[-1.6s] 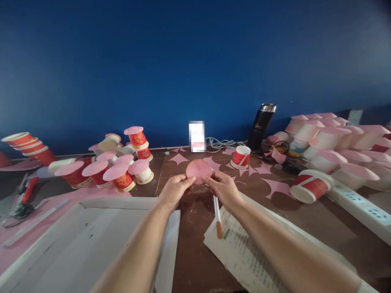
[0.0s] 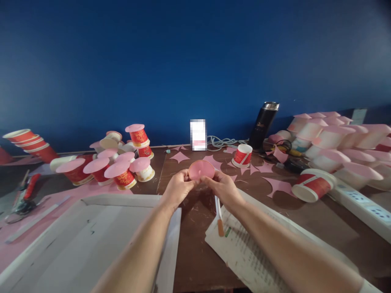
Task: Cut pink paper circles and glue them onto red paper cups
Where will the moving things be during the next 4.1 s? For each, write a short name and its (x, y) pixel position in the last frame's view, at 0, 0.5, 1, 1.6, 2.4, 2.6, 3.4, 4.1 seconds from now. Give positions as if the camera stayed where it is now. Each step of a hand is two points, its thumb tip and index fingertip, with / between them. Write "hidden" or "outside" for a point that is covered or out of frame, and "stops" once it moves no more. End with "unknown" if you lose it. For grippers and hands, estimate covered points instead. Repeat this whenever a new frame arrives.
left hand: (205, 179)/(201, 173) (207, 182)/(201, 177) (208, 184)/(203, 176) (207, 182)/(206, 181) (204, 180)/(203, 181) (206, 181)/(205, 180) (205, 180)/(203, 182) (202, 178)/(200, 182)

